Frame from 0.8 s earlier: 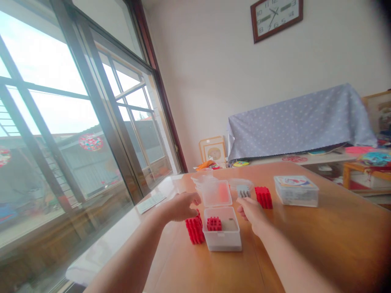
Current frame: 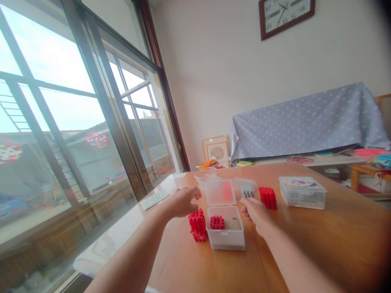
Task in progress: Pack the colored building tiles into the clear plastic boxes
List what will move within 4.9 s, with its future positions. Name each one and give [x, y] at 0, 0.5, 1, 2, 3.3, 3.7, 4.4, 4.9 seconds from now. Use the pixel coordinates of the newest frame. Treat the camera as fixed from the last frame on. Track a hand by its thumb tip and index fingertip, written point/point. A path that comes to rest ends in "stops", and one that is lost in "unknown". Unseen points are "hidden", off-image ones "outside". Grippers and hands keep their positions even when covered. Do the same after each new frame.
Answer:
red building tile: [196, 216] [194, 272] [194, 262] [202, 266] [199, 275] [216, 219] [219, 226] [217, 228]
left hand: [194, 207]/[199, 199] [202, 284]/[202, 271] [194, 267]/[198, 270] [192, 266]/[200, 269] [196, 267]/[203, 275] [205, 265]/[209, 253] [207, 267]/[212, 239] [207, 266]/[213, 240]
right hand: [241, 200]/[243, 206] [242, 200]/[243, 204] [244, 195]/[245, 199] [208, 259]/[210, 264] [212, 276]/[206, 266] [223, 226]/[220, 218] [231, 228]/[231, 229] [224, 223]/[228, 229]

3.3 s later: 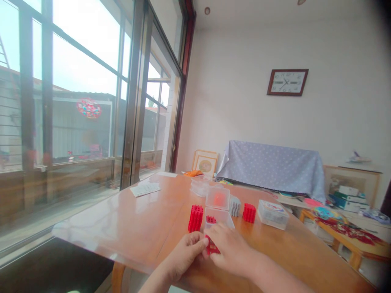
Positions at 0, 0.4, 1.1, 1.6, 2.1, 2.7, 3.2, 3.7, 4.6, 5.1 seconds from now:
red building tile: [211, 246] [220, 213] [220, 220] [218, 221] [219, 221] [221, 223] [221, 223] [221, 223] hidden hidden
red building tile: [197, 209] [197, 209] [197, 209] [197, 209] [197, 209] [197, 209] [198, 209] [197, 208] [218, 216] [220, 221]
left hand: [208, 241]/[208, 250] [208, 245]/[212, 237] [206, 249]/[213, 228] [206, 249]/[213, 230] [205, 248]/[213, 232] [207, 249]/[213, 236] [207, 248]/[213, 238] stops
right hand: [215, 252]/[211, 244] [223, 221]/[221, 215] [226, 225]/[226, 225] [221, 220]/[223, 226] [225, 223]/[225, 227] [199, 214]/[195, 200] [202, 212]/[196, 200] [199, 213]/[194, 207] [226, 224]/[221, 222] [218, 216]/[219, 220]

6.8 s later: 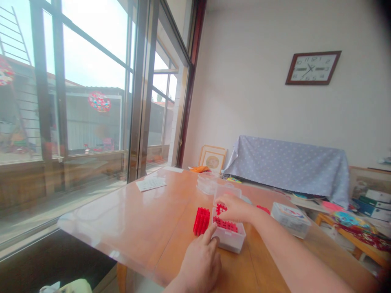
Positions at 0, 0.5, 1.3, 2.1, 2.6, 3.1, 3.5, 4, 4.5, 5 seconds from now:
red building tile: [221, 208] [228, 221] [227, 224] [231, 228] [231, 228] hidden hidden hidden hidden hidden
red building tile: [203, 212] [203, 212] [203, 212] [203, 212] [221, 215] [219, 218] [218, 221] hidden hidden hidden
red building tile: hidden hidden hidden hidden [203, 214] [203, 214] [203, 214] [203, 214] [211, 210] [230, 222]
right hand: [224, 217]/[219, 211] [236, 226]/[231, 222] [232, 222]/[233, 228] [208, 219]/[201, 209] [225, 220]/[223, 217] unknown

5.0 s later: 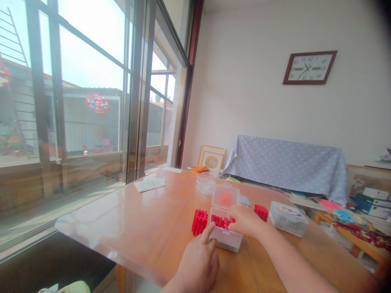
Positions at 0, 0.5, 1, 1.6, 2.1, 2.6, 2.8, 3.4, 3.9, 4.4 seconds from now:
left hand: [212, 255]/[216, 255] [212, 255]/[216, 255] [212, 256]/[216, 256] [212, 255]/[216, 256] [212, 254]/[218, 253] [216, 251]/[223, 251] [217, 247]/[223, 240] [208, 195]/[206, 194] [207, 221]/[214, 207] [205, 216]/[211, 206]
right hand: [235, 225]/[236, 227] [232, 223]/[232, 230] [230, 228]/[235, 232] [231, 224]/[232, 225] [231, 215]/[233, 217] [239, 213]/[237, 222] [237, 214]/[239, 224] stops

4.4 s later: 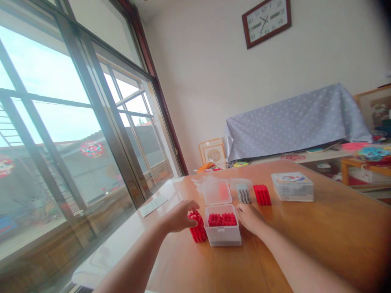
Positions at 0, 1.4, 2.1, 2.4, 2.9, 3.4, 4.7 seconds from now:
red building tile: [194, 216] [217, 217] [214, 218] [214, 218] hidden hidden hidden
red building tile: hidden hidden [196, 222] [196, 220] [216, 208] [221, 216] [214, 218]
left hand: [194, 224]/[199, 210] [214, 216]/[210, 226] [196, 219]/[200, 211] [193, 230]/[197, 216] [216, 216]/[219, 207] [221, 218]/[227, 218] [193, 233]/[197, 216]

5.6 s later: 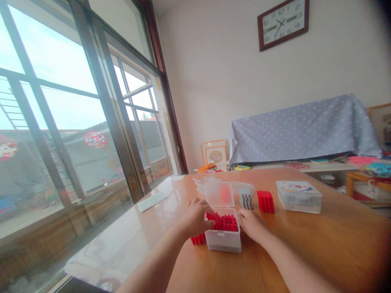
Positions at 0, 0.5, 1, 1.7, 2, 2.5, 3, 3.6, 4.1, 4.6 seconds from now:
red building tile: hidden hidden [197, 225] [213, 211] [225, 216] [228, 219] [229, 219] [229, 219] hidden hidden
red building tile: hidden hidden hidden [197, 230] [197, 230] [197, 230] [197, 230] [196, 226] [216, 211] [227, 217]
left hand: [214, 225]/[215, 219] [213, 220]/[212, 226] [195, 228]/[200, 215] [210, 219]/[213, 207] [228, 225]/[229, 213] [222, 223]/[228, 226] [202, 209]/[208, 207] [191, 235]/[196, 220] [213, 218]/[216, 208] [222, 221]/[230, 224]

